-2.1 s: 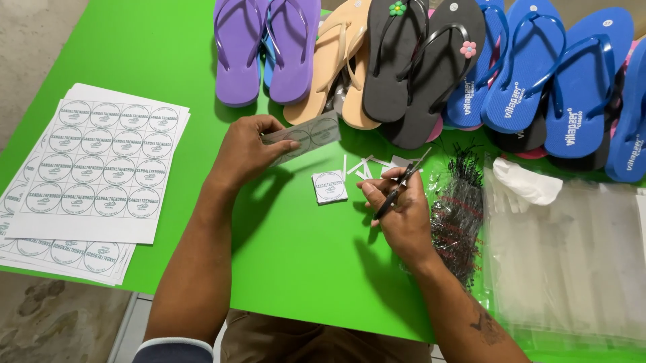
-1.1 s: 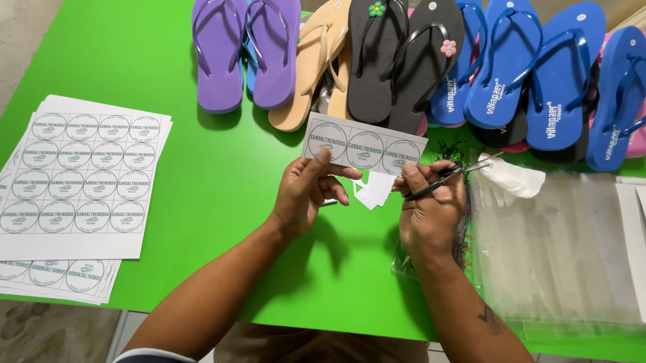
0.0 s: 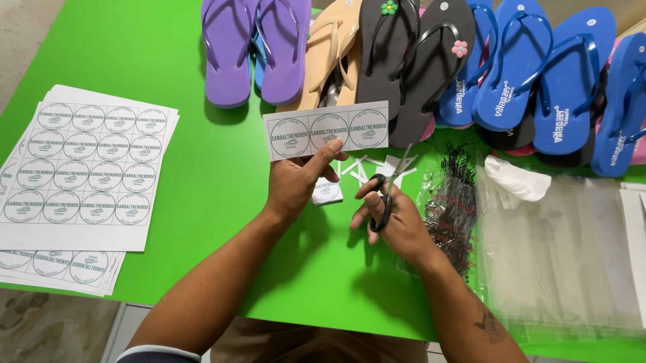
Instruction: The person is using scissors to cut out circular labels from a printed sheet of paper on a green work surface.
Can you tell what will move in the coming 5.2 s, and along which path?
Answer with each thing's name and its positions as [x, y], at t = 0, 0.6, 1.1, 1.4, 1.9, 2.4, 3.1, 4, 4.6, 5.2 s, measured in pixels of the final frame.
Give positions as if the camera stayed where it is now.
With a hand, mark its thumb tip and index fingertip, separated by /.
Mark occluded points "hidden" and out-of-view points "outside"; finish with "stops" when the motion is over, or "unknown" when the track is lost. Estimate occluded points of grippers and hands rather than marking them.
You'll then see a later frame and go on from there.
black-handled scissors: [388, 190] [366, 201] stops
strip of printed round labels: [326, 131] [343, 147] [346, 149] [347, 150] [348, 151] [346, 151] [344, 150] [340, 150] [342, 159] [343, 158]
left hand: [342, 141]/[341, 149] [361, 158]/[362, 162] [358, 161]/[361, 164] [357, 164]/[359, 167] [358, 163]/[361, 169] [356, 163]/[359, 168] [356, 164]/[357, 169] [356, 157]/[358, 165] [365, 162]/[363, 174] [364, 161]/[363, 175]
right hand: [369, 190]/[359, 195] [353, 208]/[349, 231] [357, 203]/[355, 233] [357, 202]/[355, 234] [357, 200]/[355, 234] [355, 199]/[354, 233] [352, 201]/[354, 235] stops

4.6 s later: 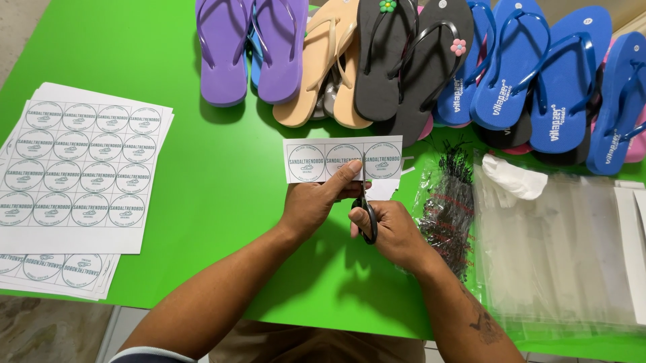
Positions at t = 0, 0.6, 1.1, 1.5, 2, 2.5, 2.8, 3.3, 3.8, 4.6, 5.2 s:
left hand: [365, 163]/[362, 175] [364, 162]/[363, 175] [365, 159]/[363, 169] [365, 153]/[363, 164] [370, 165]/[366, 165] [367, 167]/[363, 164] [369, 164]/[366, 162] [369, 160]/[367, 160] [365, 170]/[360, 161] [366, 167]/[364, 167] [376, 173]/[361, 165]

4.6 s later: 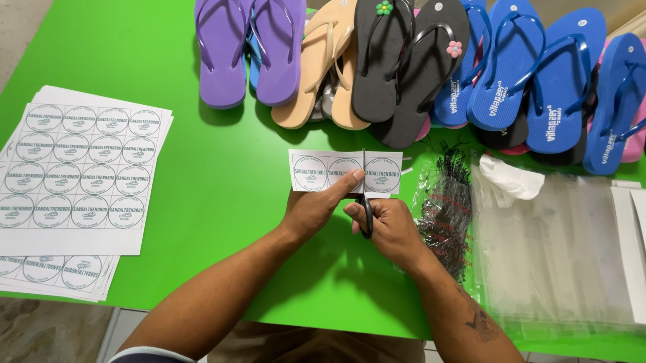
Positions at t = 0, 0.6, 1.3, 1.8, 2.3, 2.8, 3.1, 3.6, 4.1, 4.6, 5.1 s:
black-handled scissors: [364, 196] [363, 194] [445, 189] [447, 191] [445, 188] [424, 188] [431, 188] [429, 187] [384, 186] [360, 203] [360, 203]
strip of printed round labels: [344, 171] [340, 171] [327, 163] [249, 155] [244, 148] stops
single square printed label: hidden hidden [378, 170] [384, 170] [382, 170] [373, 171] [364, 174] [364, 169] [336, 144] [342, 153] [342, 154]
left hand: [364, 167]/[362, 167] [373, 173]/[359, 165] [373, 166]/[364, 177] [273, 135]/[295, 151] [323, 136]/[335, 157] [357, 167]/[350, 170] [353, 167]/[346, 168] [360, 180]/[354, 180] [340, 150]/[335, 156] [347, 156]/[340, 163] [348, 157]/[341, 163]
right hand: [347, 202]/[354, 233] [344, 202]/[355, 235] [391, 176]/[412, 164] [394, 173]/[419, 167] [392, 174]/[415, 169] [371, 183]/[397, 171] [380, 178]/[405, 168] [382, 177]/[404, 169] [370, 186]/[356, 208] [350, 207]/[344, 236] [352, 203]/[348, 238]

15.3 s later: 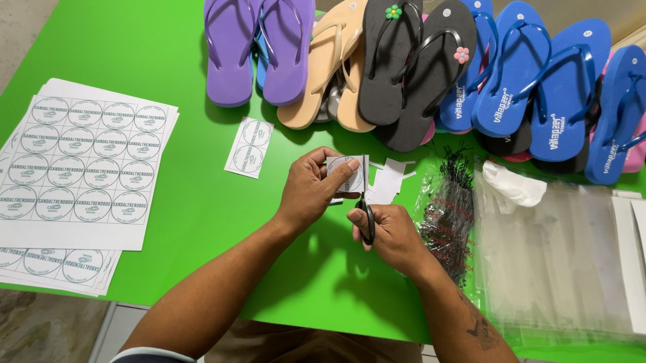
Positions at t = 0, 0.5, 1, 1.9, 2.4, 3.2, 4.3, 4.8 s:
black-handled scissors: [363, 200] [363, 199] [366, 199] [366, 199] [393, 185] [441, 191] [428, 190] [413, 193]
single square printed label: [346, 173] [345, 173] [347, 177] [348, 179] [344, 171] [375, 176] [331, 170] [328, 186]
left hand: [355, 164]/[351, 166] [355, 163]/[350, 166] [356, 165]/[351, 166] [358, 166]/[353, 167] [353, 157]/[350, 161] [363, 175]/[363, 173] [317, 164]/[314, 163] [315, 178]/[314, 180]
right hand: [348, 206]/[353, 240] [348, 206]/[355, 240] [350, 206]/[354, 239] [349, 205]/[354, 239] [376, 185]/[363, 215] [392, 178]/[410, 169] [380, 182]/[397, 175] [367, 189]/[386, 180]

